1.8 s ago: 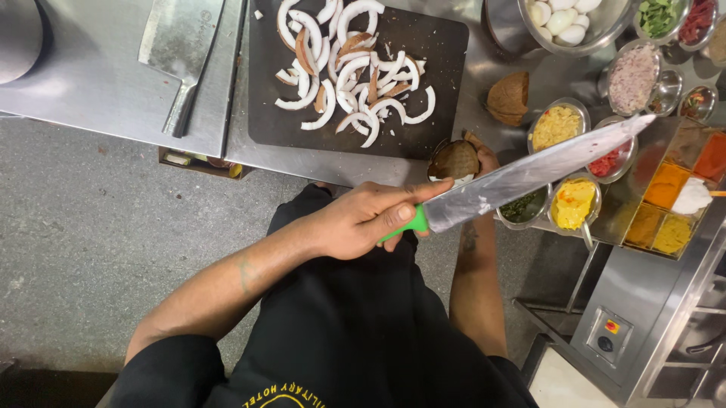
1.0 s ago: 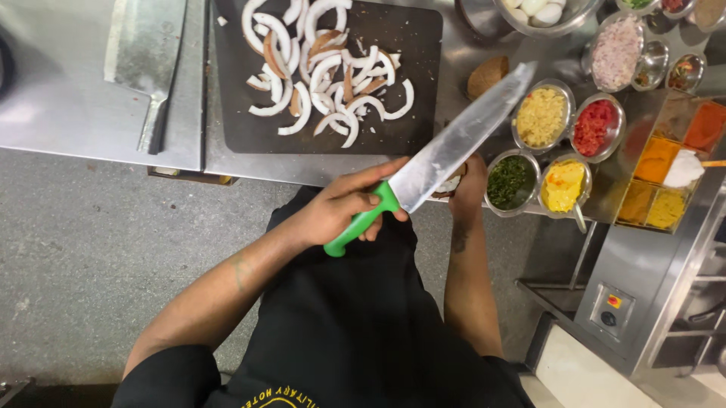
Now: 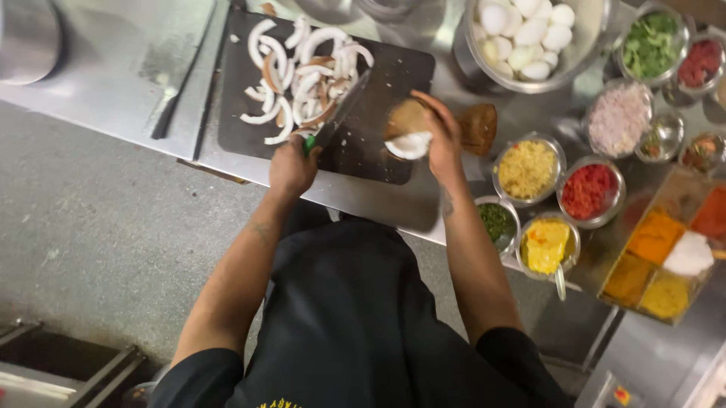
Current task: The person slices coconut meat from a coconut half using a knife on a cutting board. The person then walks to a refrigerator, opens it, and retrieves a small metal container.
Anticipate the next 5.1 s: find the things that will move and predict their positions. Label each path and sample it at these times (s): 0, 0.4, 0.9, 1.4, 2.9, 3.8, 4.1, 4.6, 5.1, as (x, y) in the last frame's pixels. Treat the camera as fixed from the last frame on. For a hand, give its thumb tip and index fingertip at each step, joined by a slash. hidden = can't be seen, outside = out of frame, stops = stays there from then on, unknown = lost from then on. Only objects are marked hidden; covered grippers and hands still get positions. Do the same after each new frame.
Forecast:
green-handled knife: (332, 120) (333, 137) (329, 161) (356, 159) (343, 143) (327, 155) (351, 135) (357, 138) (337, 162)
coconut half with white meat: (408, 129) (396, 125) (392, 118) (404, 136) (412, 94) (389, 100) (380, 99) (374, 103) (344, 109)
left hand: (316, 147)/(302, 141) (320, 178)/(304, 171) (312, 195)/(302, 185) (333, 190)/(321, 180) (320, 184)/(310, 174) (310, 191)/(303, 183) (331, 168)/(322, 162) (333, 168)/(333, 167) (315, 194)/(314, 190)
right hand: (424, 115)/(417, 100) (417, 110)/(415, 97) (416, 104)/(406, 94) (434, 113)/(426, 106) (406, 107)/(440, 73) (403, 76)/(387, 62) (390, 71)/(370, 71) (381, 78)/(364, 77) (338, 104)/(339, 95)

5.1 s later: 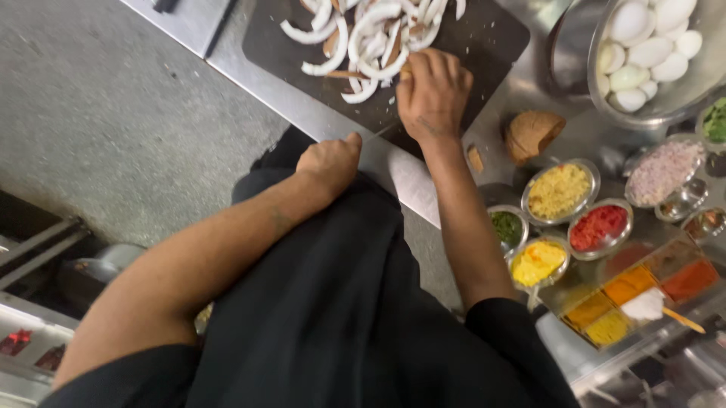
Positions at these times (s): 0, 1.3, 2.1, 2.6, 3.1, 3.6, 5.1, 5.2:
green-handled knife: (381, 133) (400, 127) (403, 129) (365, 100) (393, 135) (420, 129) (433, 140) (431, 145)
coconut half with white meat: (417, 79) (438, 90) (463, 101) (474, 72) (470, 100) (467, 102) (464, 111) (464, 116)
curved coconut slice: hidden hidden (455, 104) (461, 69) (439, 60) stops
left hand: (346, 161)/(346, 155) (369, 149)/(368, 141) (376, 163)/(360, 143) (340, 147)/(323, 138) (357, 165)/(348, 153) (388, 148)/(386, 138) (405, 155)/(403, 147) (403, 158)/(400, 148)
right hand: (414, 72)/(418, 61) (448, 68)/(440, 56) (494, 78)/(474, 67) (492, 35)/(489, 36) (503, 76)/(492, 61) (492, 86)/(471, 67) (467, 97)/(465, 83) (466, 97)/(465, 84)

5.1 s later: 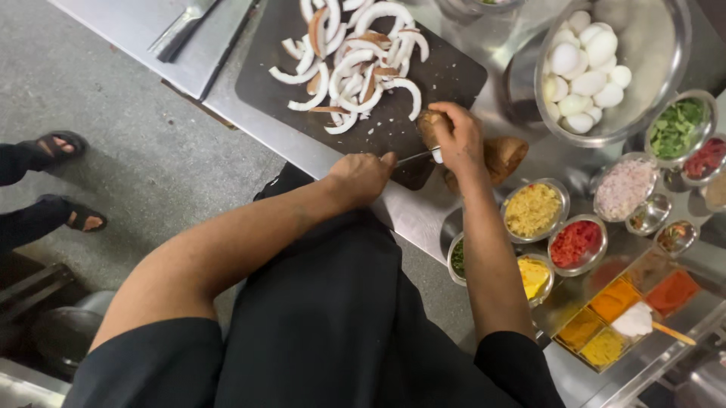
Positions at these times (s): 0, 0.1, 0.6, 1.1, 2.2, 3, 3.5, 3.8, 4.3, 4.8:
green-handled knife: (408, 159) (407, 163) (407, 153) (405, 156) (418, 170) (399, 155) (389, 170) (392, 168) (386, 171) (374, 178)
coconut half with white meat: (434, 131) (435, 136) (437, 124) (442, 122) (456, 137) (439, 133) (429, 140) (436, 138) (426, 134) (411, 131)
left hand: (384, 173)/(381, 166) (382, 175)/(379, 168) (381, 162)/(381, 153) (380, 165)/(379, 160) (391, 195)/(381, 175) (377, 169)/(358, 174) (361, 188)/(343, 182) (365, 184)/(348, 176) (368, 193)/(349, 185) (360, 194)/(337, 197)
right hand: (436, 119)/(433, 107) (435, 119)/(434, 108) (437, 110)/(437, 104) (448, 105)/(446, 98) (473, 119)/(454, 112) (445, 110)/(431, 111) (428, 123)/(422, 116) (459, 113)/(437, 108) (417, 134)/(421, 110) (406, 127)/(411, 110)

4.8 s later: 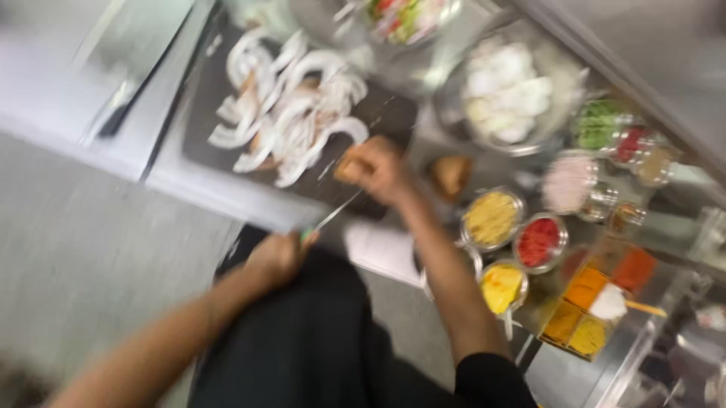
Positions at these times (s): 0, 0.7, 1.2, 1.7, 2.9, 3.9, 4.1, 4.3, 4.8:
green-handled knife: (329, 216) (337, 204) (366, 197) (339, 196) (345, 205) (331, 218) (315, 226) (330, 218) (342, 213)
coconut half with white meat: (354, 168) (369, 153) (372, 159) (373, 161) (382, 165) (349, 169) (341, 167) (381, 167) (384, 170)
left hand: (318, 236)/(297, 242) (317, 231)/(299, 223) (343, 228)/(346, 205) (298, 234)/(306, 198) (322, 235)/(308, 224) (313, 244)/(300, 235) (297, 243)/(286, 232) (311, 250)/(293, 238) (322, 241)/(305, 232)
right hand: (347, 165)/(350, 148) (362, 159)/(359, 144) (372, 151)/(364, 141) (383, 151)/(371, 143) (396, 143)/(378, 138) (347, 161)/(347, 153) (340, 155)/(342, 147) (391, 143)/(379, 141) (399, 148)/(381, 146)

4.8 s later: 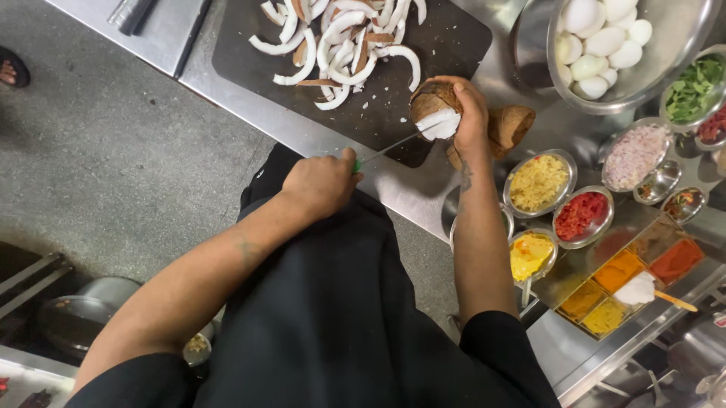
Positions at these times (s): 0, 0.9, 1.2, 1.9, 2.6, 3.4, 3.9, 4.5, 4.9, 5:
green-handled knife: (383, 151) (380, 146) (372, 152) (377, 158) (354, 138) (373, 137) (354, 141) (366, 132) (355, 136) (356, 137)
coconut half with white meat: (436, 110) (428, 107) (432, 118) (423, 121) (444, 118) (468, 109) (453, 99) (445, 90) (438, 96) (439, 97)
left hand: (358, 178)/(341, 166) (345, 169)/(342, 159) (351, 180)/(333, 170) (342, 179)/(339, 169) (333, 167)/(314, 157) (352, 165)/(337, 157) (327, 169)/(310, 161) (337, 167)/(324, 158) (330, 165)/(315, 149) (331, 164)/(316, 148)
right hand: (459, 85)/(437, 81) (451, 90)/(441, 83) (459, 97)/(443, 89) (430, 100)/(420, 95) (469, 86)/(463, 85) (509, 88)/(488, 82) (480, 100)/(490, 76) (457, 65)/(466, 59) (463, 63)/(456, 56) (465, 67)/(458, 59)

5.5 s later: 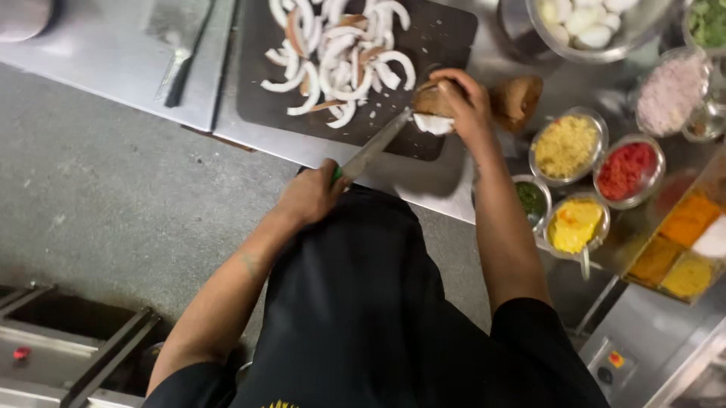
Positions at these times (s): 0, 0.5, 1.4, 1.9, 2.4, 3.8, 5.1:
green-handled knife: (363, 158) (365, 164) (370, 162) (372, 155) (371, 155) (382, 171) (383, 189)
left hand: (347, 185)/(332, 181) (353, 178)/(335, 178) (368, 174)/(353, 180) (364, 171)/(344, 182) (364, 164)/(351, 177) (381, 172)/(370, 192) (377, 197)/(367, 205)
right hand: (444, 90)/(437, 84) (423, 105)/(425, 90) (431, 99)/(431, 85) (430, 99)/(432, 85) (441, 96)/(435, 86) (446, 91)/(442, 83) (440, 110)/(436, 95)

